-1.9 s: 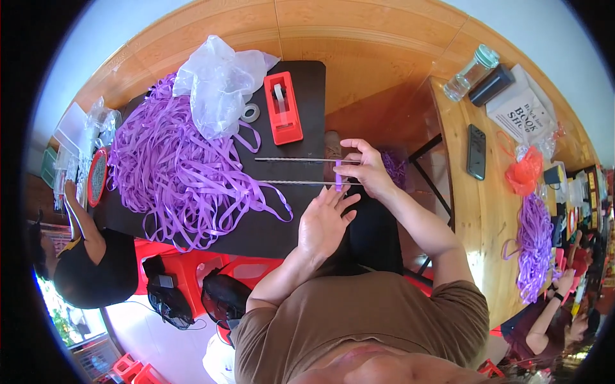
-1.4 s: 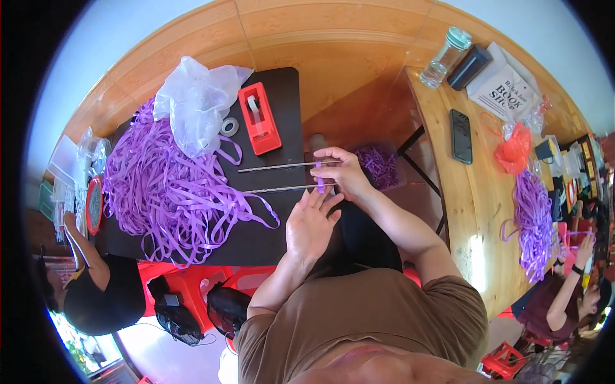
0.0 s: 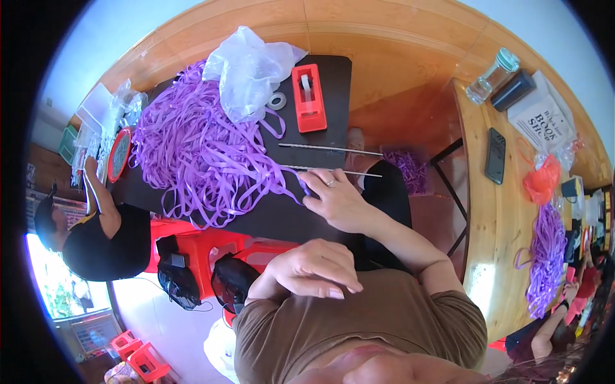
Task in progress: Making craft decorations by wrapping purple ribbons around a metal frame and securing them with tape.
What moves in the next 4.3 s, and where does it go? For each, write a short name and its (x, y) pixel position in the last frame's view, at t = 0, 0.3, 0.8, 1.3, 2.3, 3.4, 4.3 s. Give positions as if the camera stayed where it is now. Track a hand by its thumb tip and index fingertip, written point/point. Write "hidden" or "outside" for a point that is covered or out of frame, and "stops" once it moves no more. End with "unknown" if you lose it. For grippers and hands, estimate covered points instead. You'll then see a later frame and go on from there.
long purple ribbon loop: (296, 184) (319, 202) (362, 221) (395, 204) (374, 213) (387, 220) (384, 231)
left hand: (339, 295)/(355, 287) (275, 191)/(274, 177) (270, 175)/(280, 154) (227, 154)/(230, 143) (314, 195)/(319, 186) (374, 227)/(381, 220) (382, 232)/(388, 230)
right hand: (317, 211)/(307, 201) (368, 239)/(367, 239) (449, 274)/(441, 277) (489, 243)/(498, 238) (435, 253)/(438, 248) (392, 230)/(387, 218) (395, 232)/(391, 228)

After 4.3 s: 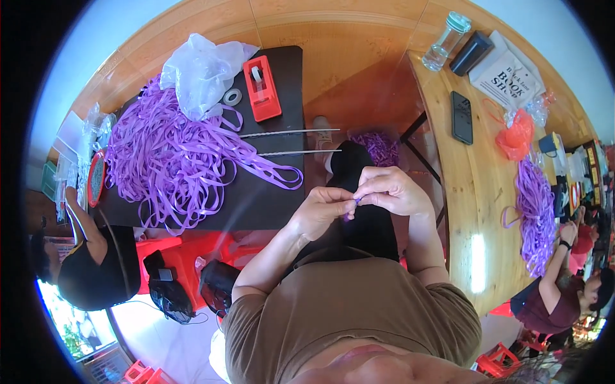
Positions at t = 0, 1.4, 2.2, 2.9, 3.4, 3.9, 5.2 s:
long purple ribbon loop: (354, 204) (358, 194) (340, 167) (331, 166) (328, 174) (326, 185) (320, 189)
left hand: (352, 205)/(358, 203) (354, 199)/(361, 200) (337, 158)/(341, 153) (323, 156)/(327, 151) (335, 200)/(338, 195) (329, 224)/(334, 220) (311, 243)/(318, 240)
right hand: (364, 203)/(359, 198) (376, 181)/(373, 175) (343, 126)/(340, 120) (319, 134)/(318, 129) (318, 177)/(319, 178) (327, 214)/(323, 220) (320, 229)/(320, 235)

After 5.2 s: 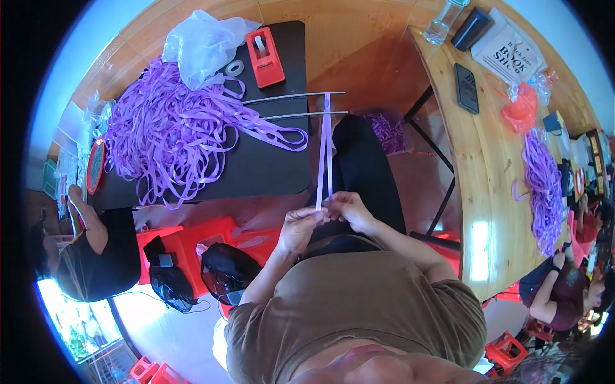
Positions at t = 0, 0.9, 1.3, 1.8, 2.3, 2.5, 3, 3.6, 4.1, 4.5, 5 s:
long purple ribbon loop: (326, 158) (326, 157) (330, 159) (348, 159) (372, 164) (385, 168) (379, 184) (362, 168) (348, 122) (338, 127) (337, 138)
left hand: (318, 215)/(324, 211) (321, 214)/(324, 205) (334, 199)/(335, 197) (347, 143)/(348, 143) (355, 118)/(360, 114) (362, 125)/(369, 123) (363, 165)/(369, 169) (359, 159)/(361, 157) (340, 124)/(341, 117) (330, 121)/(330, 115) (340, 154)/(343, 149)
right hand: (327, 202)/(327, 208) (324, 219)/(324, 222) (332, 221)/(334, 223) (359, 217)/(364, 220) (389, 219)/(392, 217) (396, 223)/(399, 222) (387, 176)/(392, 158) (374, 137)/(374, 131) (338, 94)/(339, 84) (324, 99)/(326, 92) (327, 138)/(327, 138)

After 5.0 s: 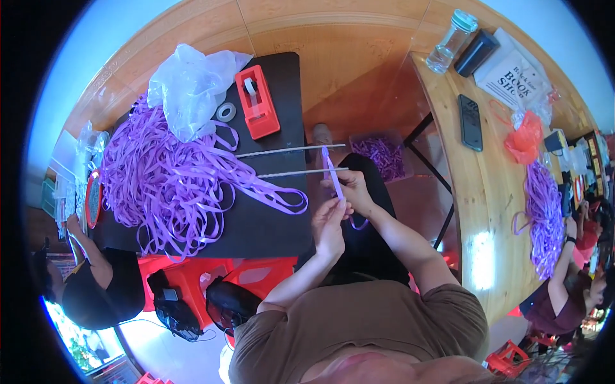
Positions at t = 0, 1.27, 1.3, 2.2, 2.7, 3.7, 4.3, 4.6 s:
long purple ribbon loop: (336, 185) (327, 210) (327, 211) (323, 200) (324, 205) (325, 211) stops
left hand: (340, 203)/(343, 198) (325, 250)/(328, 248) (325, 251)/(327, 249) (320, 254)/(318, 238) (325, 262)/(325, 259) (329, 269)/(329, 265) (325, 264)/(324, 261) (326, 264)/(325, 259)
right hand: (326, 184)/(327, 185) (333, 264)/(335, 266) (333, 264)/(336, 265) (328, 255)/(329, 259) (328, 258)/(330, 261) (325, 244)/(326, 245) (325, 258)/(326, 259) (324, 258)/(327, 260)

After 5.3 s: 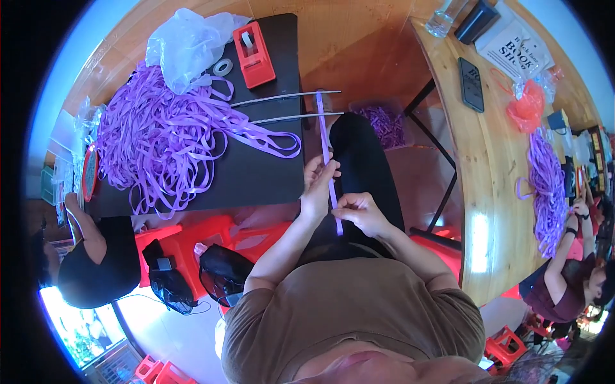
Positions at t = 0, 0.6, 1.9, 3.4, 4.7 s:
long purple ribbon loop: (328, 161) (327, 157) (322, 132) (320, 90) (326, 129)
left hand: (333, 164)/(332, 156) (327, 163)/(335, 161) (322, 171)/(332, 171) (319, 117)/(315, 108) (329, 150)/(333, 146)
right hand: (335, 214)/(337, 215) (338, 213)/(339, 214) (331, 166)/(324, 150) (318, 71)/(315, 74) (342, 162)/(341, 165)

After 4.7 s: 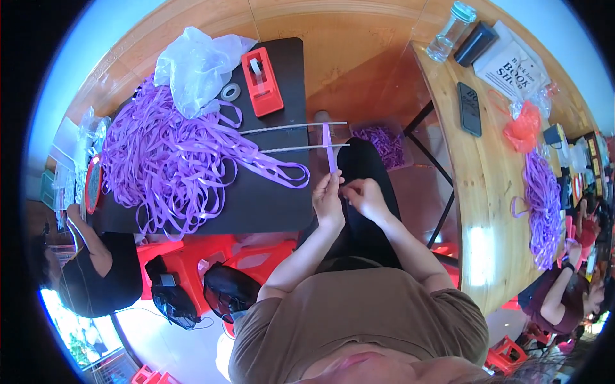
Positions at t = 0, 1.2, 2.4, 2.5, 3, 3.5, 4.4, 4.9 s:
long purple ribbon loop: (331, 156) (330, 163) (327, 145) (320, 137) (329, 131) (328, 142) (323, 136) (323, 135)
left hand: (334, 176)/(338, 172) (330, 209)/(330, 208) (334, 175)/(340, 166) (332, 161)/(338, 153) (317, 141)/(316, 132) (327, 141)/(328, 133) (324, 146)/(327, 144) (301, 136)/(329, 142)
right hand: (345, 187)/(344, 190) (330, 188)/(328, 191) (335, 174)/(330, 163) (335, 140)/(333, 133) (325, 108)/(325, 111) (332, 140)/(329, 143) (363, 173)/(358, 171) (369, 166)/(366, 162)

